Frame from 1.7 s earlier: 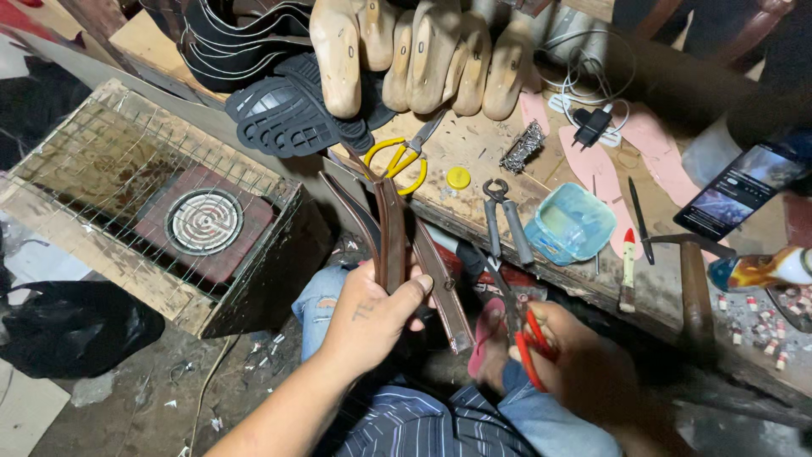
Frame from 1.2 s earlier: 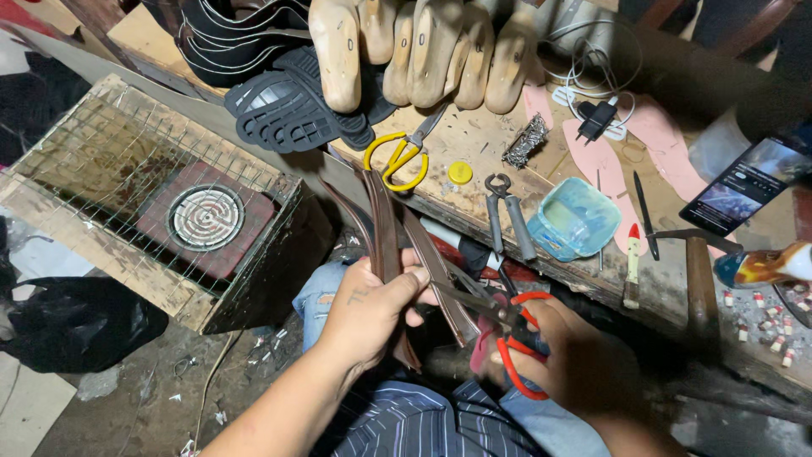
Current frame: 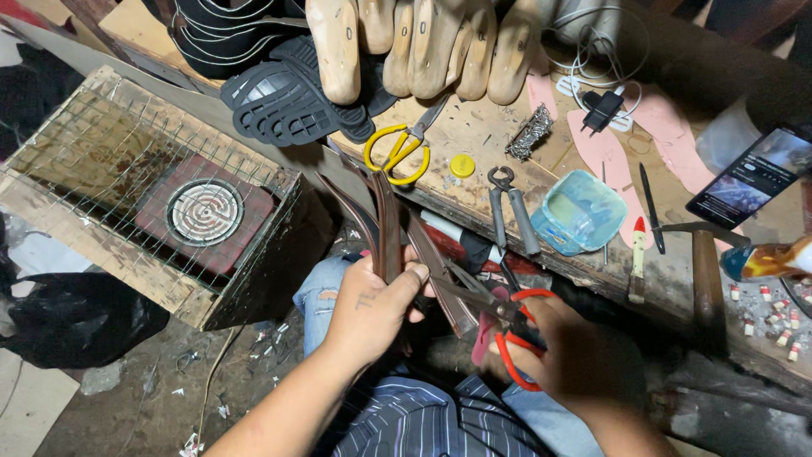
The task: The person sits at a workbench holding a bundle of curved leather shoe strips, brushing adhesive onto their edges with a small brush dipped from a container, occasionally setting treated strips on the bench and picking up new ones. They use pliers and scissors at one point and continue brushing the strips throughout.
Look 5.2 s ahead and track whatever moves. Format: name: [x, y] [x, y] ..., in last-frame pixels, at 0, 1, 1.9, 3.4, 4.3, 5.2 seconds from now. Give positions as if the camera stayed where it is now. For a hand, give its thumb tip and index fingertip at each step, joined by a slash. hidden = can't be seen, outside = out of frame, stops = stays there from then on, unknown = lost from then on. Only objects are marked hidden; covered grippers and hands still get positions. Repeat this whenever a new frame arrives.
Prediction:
red-handled scissors: [505, 314] [541, 288] [637, 167] stops
black charger with white cable: [600, 86] [600, 86] [600, 86] [600, 86] [581, 57] outside
brown leather strip: [429, 254] [412, 230] [428, 226] [680, 145] hidden [669, 165]
brown leather strip: [388, 232] [386, 232] [399, 228] [372, 300] [369, 283] [387, 321]
brown leather strip: [359, 220] [357, 220] [372, 210] [336, 249] [312, 274] [335, 274]
left hand: [422, 270]/[433, 265] [419, 268]/[424, 267] [434, 264]/[443, 257] [369, 273]/[374, 262] [362, 290]/[366, 282] [384, 299]/[391, 289]
right hand: [507, 345]/[521, 301] [539, 306]/[562, 288] [540, 249]/[536, 229] [670, 140]/[674, 141] [522, 69]/[567, 22] outside

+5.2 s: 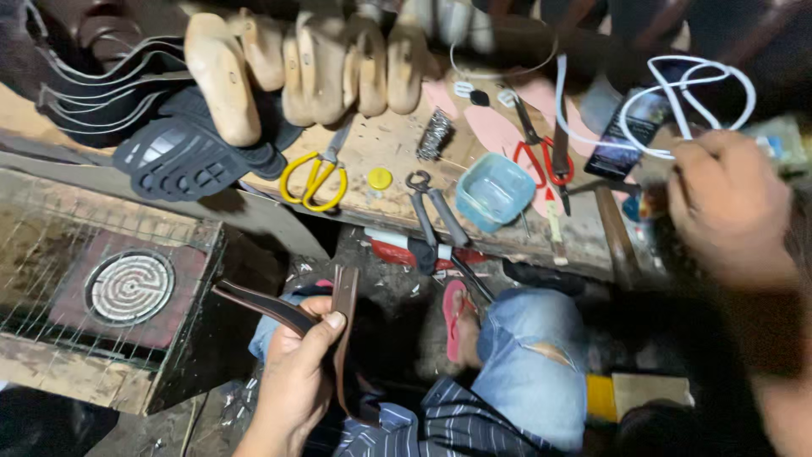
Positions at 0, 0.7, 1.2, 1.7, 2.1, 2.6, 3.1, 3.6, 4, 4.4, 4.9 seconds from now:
cream brush with red tip: [554, 226] [554, 226] [554, 226] [554, 226] [554, 226] [606, 190] [505, 179] [514, 245] [504, 266] [513, 257] [501, 264]
black charger with white cable: [685, 112] outside outside outside hidden hidden hidden hidden hidden hidden hidden
brown leather strip: [343, 343] [378, 346] [367, 339] [369, 344] [387, 286] [379, 353] [386, 340] [399, 344] [399, 349] [419, 327] [459, 267]
brown leather strip: [279, 311] [326, 278] [308, 275] [305, 281] [313, 298] [326, 303] [340, 295] [357, 291] [352, 294] [365, 310] [421, 327]
left hand: [335, 323]/[340, 311] [374, 307]/[378, 291] [357, 302]/[365, 291] [366, 304]/[373, 292] [380, 306]/[380, 290] [383, 314]/[391, 299] [395, 307]/[404, 290] [415, 307]/[428, 289] [413, 310]/[425, 289] [425, 317]/[432, 300] [448, 349]/[438, 344]
right hand: [676, 176]/[679, 155] outside outside outside [570, 274]/[578, 268] [566, 193]/[575, 187] [491, 194]/[500, 176] [496, 260]/[488, 242] [487, 278]/[487, 259] [490, 260]/[493, 250] [469, 282]/[457, 282]

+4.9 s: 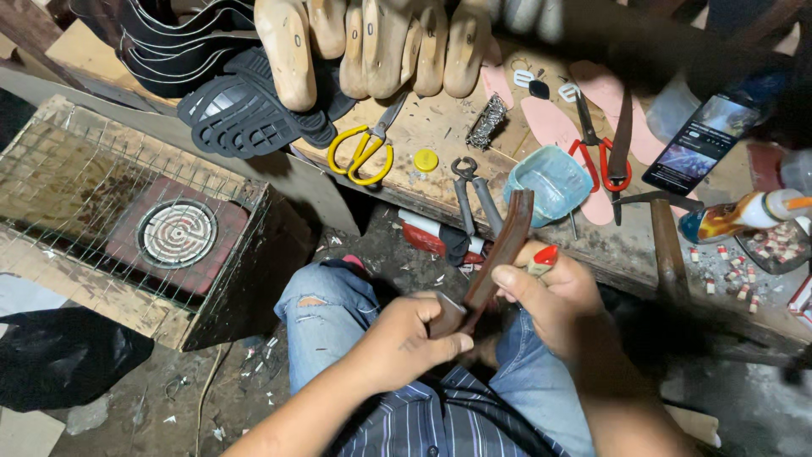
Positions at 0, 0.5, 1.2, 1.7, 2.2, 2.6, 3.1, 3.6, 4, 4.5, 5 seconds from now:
cream brush with red tip: [538, 264] [529, 313] [527, 305] [484, 308] [634, 116] [608, 117] [550, 236] [527, 265] [528, 241] [560, 172] [563, 233]
brown leather strip: [496, 260] [380, 241] [377, 239] [443, 276] [601, 110] [593, 115] [587, 111] stops
brown leather strip: [447, 315] [378, 264] [376, 262] [408, 225] [394, 270] [388, 267] [412, 288] [414, 295] [420, 296] [380, 302] [405, 310]
left hand: [471, 341]/[461, 334] [407, 253]/[409, 247] [405, 256]/[405, 251] [450, 299]/[452, 287] [399, 283]/[410, 283] [385, 266]/[395, 245] [416, 286]/[433, 272] [420, 293]/[444, 267] [424, 290]/[445, 265] [391, 282]/[401, 274] [421, 290]/[444, 266]
right hand: [502, 278]/[490, 275] [510, 320]/[514, 309] [508, 310]/[513, 299] [475, 317]/[469, 287] [604, 127]/[605, 117] [584, 130]/[600, 124] [534, 246]/[528, 233] [502, 267]/[503, 256] [502, 252]/[507, 241] [542, 183]/[561, 164] [535, 241]/[532, 229]

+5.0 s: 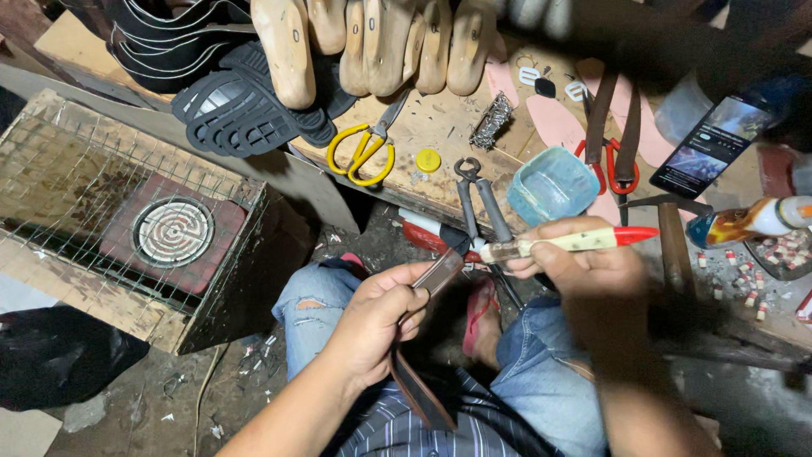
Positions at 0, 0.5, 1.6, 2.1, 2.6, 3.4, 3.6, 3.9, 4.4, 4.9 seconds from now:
cream brush with red tip: [571, 241] [560, 276] [507, 323] [524, 304] [515, 318] [624, 127] [603, 80] [581, 90] [809, 319] outside
brown leather strip: [406, 317] [411, 316] [354, 260] [356, 261] [363, 262] [593, 131] [587, 112] [562, 106] stops
left hand: [423, 297]/[446, 271] [429, 297]/[454, 267] [421, 274]/[417, 270] [422, 274]/[417, 270] [423, 275]/[419, 277] [359, 275]/[339, 268] [351, 276]/[338, 276] [352, 271]/[336, 273] [304, 233]/[255, 192] [328, 242]/[266, 179]
right hand: [541, 248]/[538, 235] [521, 274]/[527, 260] [487, 323]/[493, 307] [504, 309]/[506, 298] [502, 317]/[508, 303] [596, 141]/[608, 126] [582, 94]/[598, 88] [555, 105]/[582, 77] [791, 317]/[786, 303] outside

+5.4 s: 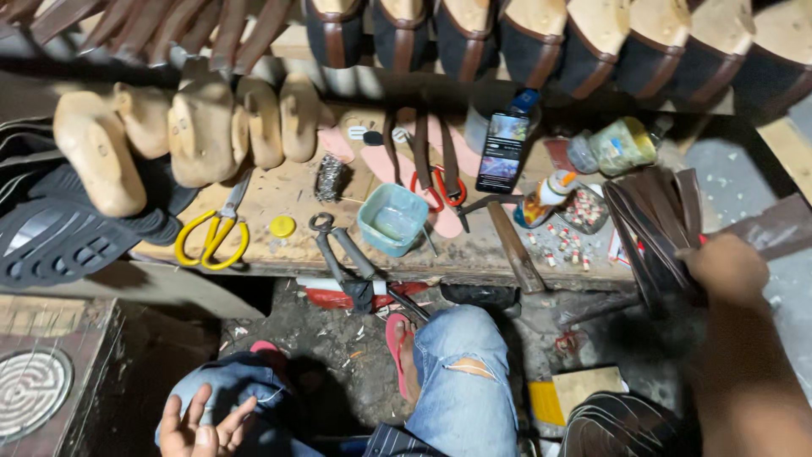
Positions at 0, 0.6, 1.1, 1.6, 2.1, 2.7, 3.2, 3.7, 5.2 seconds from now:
cream brush with red tip: [704, 240] [739, 247] [587, 284] [403, 328] [417, 240] [417, 193] [392, 265] [403, 275] [359, 306]
bundle of brown leather strips: [679, 222] [718, 199] [693, 204] [340, 326] [271, 345] [270, 350] [287, 338] [280, 337] [210, 320]
brown leather strip: hidden hidden hidden hidden hidden [310, 379] [324, 381] [322, 380] [221, 284]
left hand: [205, 409]/[164, 373] [183, 383]/[173, 387] [279, 369]/[270, 335] [345, 290]/[354, 269] [296, 320]/[301, 303] [310, 343]/[306, 314] [332, 339]/[326, 304] [328, 342]/[319, 310] [244, 296]/[248, 296]
right hand: [666, 247]/[706, 246] [724, 248]/[758, 251] [690, 282]/[703, 301] [374, 361]/[366, 351] [414, 229]/[398, 229] [409, 196]/[412, 185] [381, 277]/[381, 261] [384, 288]/[389, 273] [346, 320]/[335, 308]

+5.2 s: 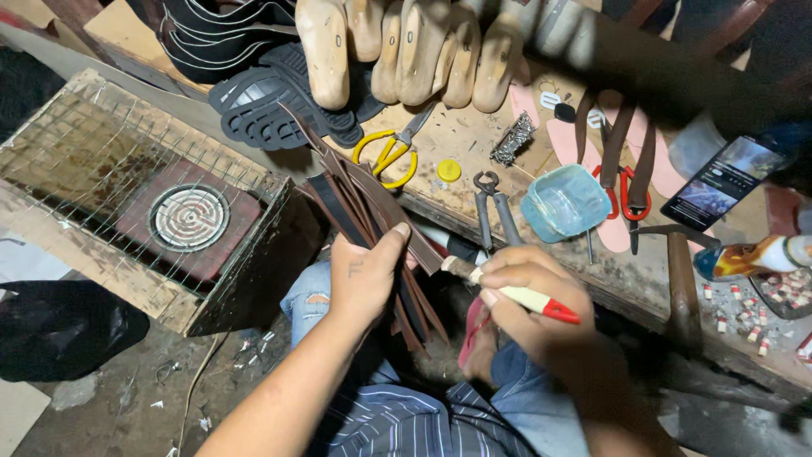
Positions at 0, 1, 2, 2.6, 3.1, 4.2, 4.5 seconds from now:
cream brush with red tip: [514, 291] [460, 296] [603, 88] [614, 177] [606, 192] [517, 258] [463, 303]
bundle of brown leather strips: [378, 241] [335, 260] [367, 290] [371, 276] [386, 285] [405, 291] [400, 287]
brown leather strip: [387, 209] [341, 225] [577, 113] [557, 116] stops
left hand: [403, 229]/[405, 230] [361, 239]/[361, 235] [384, 285]/[388, 277] [394, 268]/[399, 256] [417, 289]/[424, 267] [434, 300]/[444, 275] [433, 280]/[433, 274]
right hand: [493, 297]/[489, 282] [444, 306]/[437, 292] [574, 101]/[582, 106] [608, 171]/[605, 171] [590, 198]/[598, 187] [502, 263]/[503, 254] [446, 311]/[450, 302]

